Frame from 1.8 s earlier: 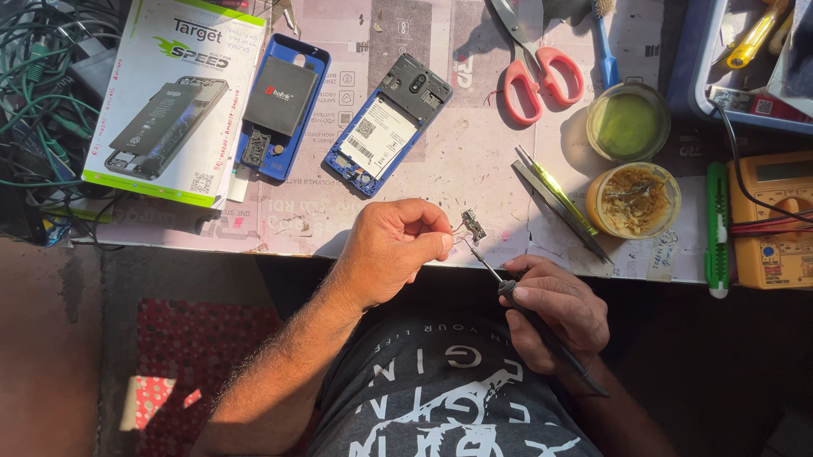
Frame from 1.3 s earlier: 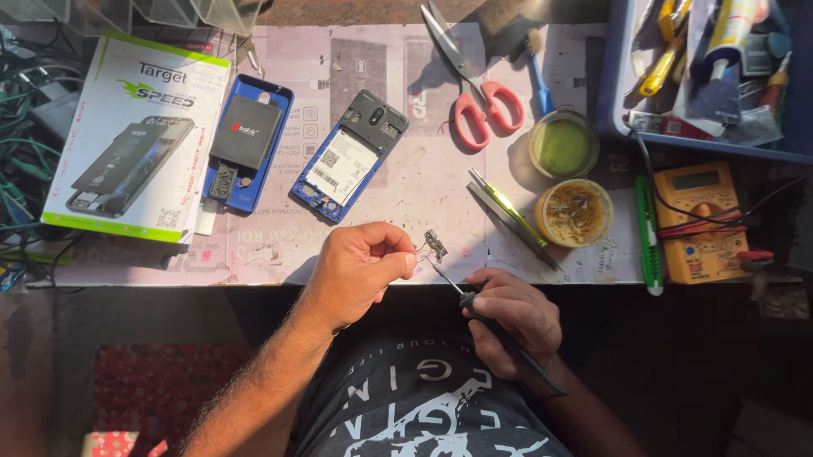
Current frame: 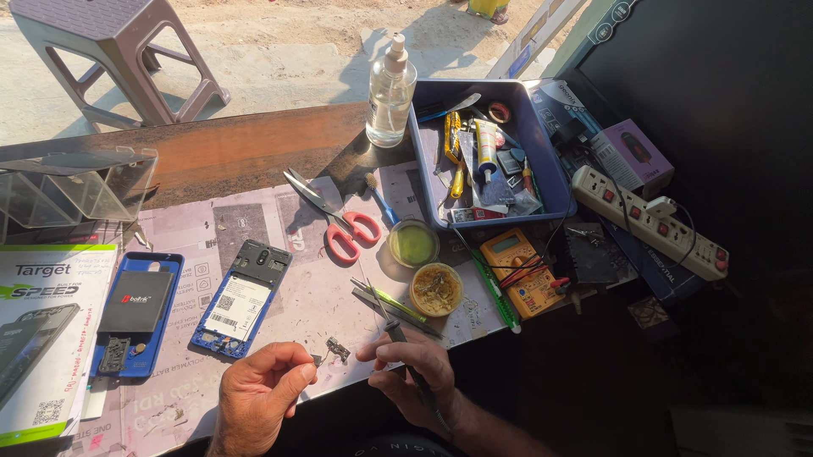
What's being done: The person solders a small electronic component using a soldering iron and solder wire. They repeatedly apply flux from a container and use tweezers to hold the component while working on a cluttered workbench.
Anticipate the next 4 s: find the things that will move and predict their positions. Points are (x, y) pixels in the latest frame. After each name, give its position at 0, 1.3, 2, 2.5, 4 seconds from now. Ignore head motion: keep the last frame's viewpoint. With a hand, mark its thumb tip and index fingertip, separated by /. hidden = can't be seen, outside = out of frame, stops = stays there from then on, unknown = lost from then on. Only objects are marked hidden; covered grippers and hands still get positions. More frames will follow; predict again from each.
soldering iron with dark handle: (399, 340) (363, 314) (369, 315) (369, 322) (397, 323)
thin solder wire: (318, 363) (324, 345) (328, 345) (328, 346) (329, 339)
left hand: (309, 370)/(310, 358) (316, 356)/(316, 350) (321, 351)/(322, 339) (322, 353)/(323, 342) (325, 348)/(317, 338)
right hand: (372, 383)/(380, 349) (331, 356)/(348, 325) (333, 348)/(351, 327) (331, 348)/(353, 334) (370, 364)/(380, 330)

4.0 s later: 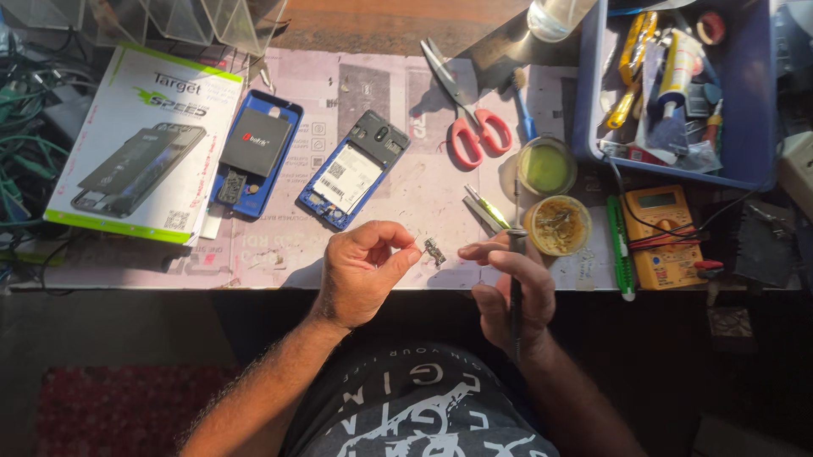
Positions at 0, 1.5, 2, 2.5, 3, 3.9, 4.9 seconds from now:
soldering iron with dark handle: (517, 256) (461, 299) stops
right hand: (473, 290)/(495, 259) (444, 302)/(449, 289) stops

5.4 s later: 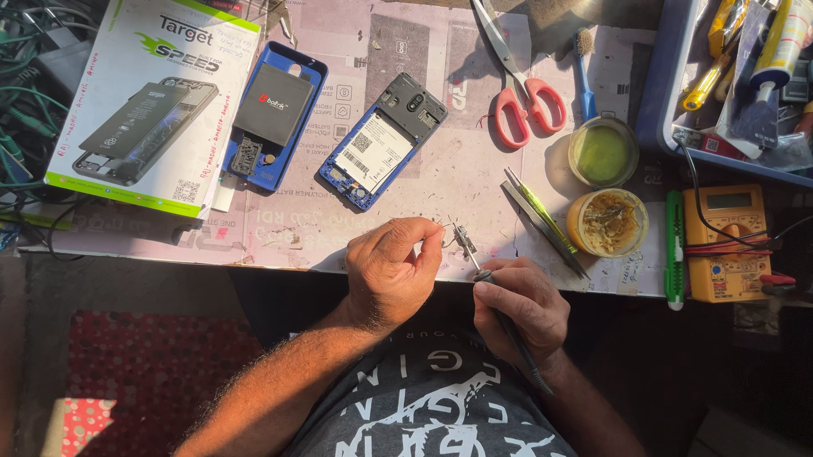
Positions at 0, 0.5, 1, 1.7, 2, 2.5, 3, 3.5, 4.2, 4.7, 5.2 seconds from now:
soldering iron with dark handle: (494, 296) (507, 298) (574, 296) (679, 269) (654, 259) (528, 295) (501, 290) stops
thin solder wire: (447, 225) (456, 222) (472, 225) (452, 217) (462, 217) (451, 211) stops
left hand: (439, 230)/(433, 230) (447, 223)/(438, 216) (450, 228)/(445, 215) (444, 224)/(437, 214) (452, 224)/(447, 214) (446, 216)/(440, 210) (441, 216)/(439, 206) stops
right hand: (471, 293)/(478, 283) (490, 292)/(502, 285) (540, 297)/(557, 275) (711, 286)/(690, 271) (685, 270)/(662, 268) (514, 296)/(538, 286) (483, 291)/(496, 284) (481, 287)/(494, 279) stops

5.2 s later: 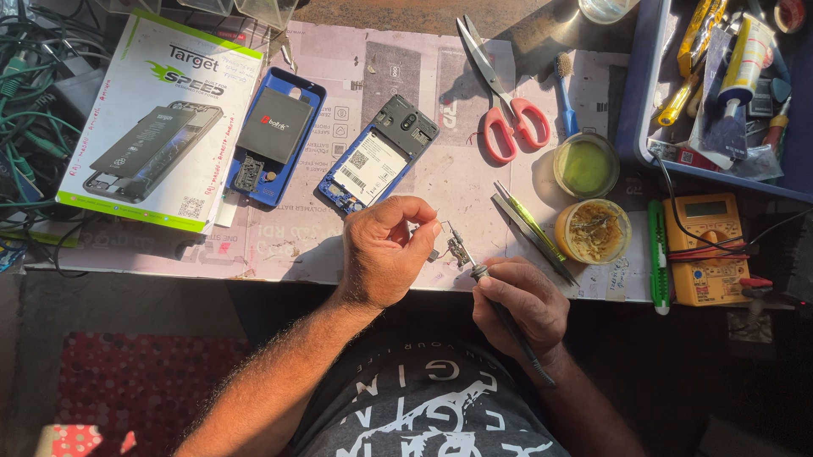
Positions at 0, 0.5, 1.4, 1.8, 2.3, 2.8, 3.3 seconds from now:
soldering iron with dark handle: (489, 288) (515, 279) (528, 264) (526, 261) stops
thin solder wire: (443, 222) (446, 213) (449, 212) (449, 210) (454, 208) stops
left hand: (436, 224)/(432, 215) (437, 216)/(430, 202) (439, 218)/(433, 204) (440, 214)/(433, 202) (445, 212)/(438, 197) stops
right hand: (472, 290)/(485, 278) (496, 279)/(519, 268) (504, 266)/(535, 256) (504, 262)/(535, 255) stops

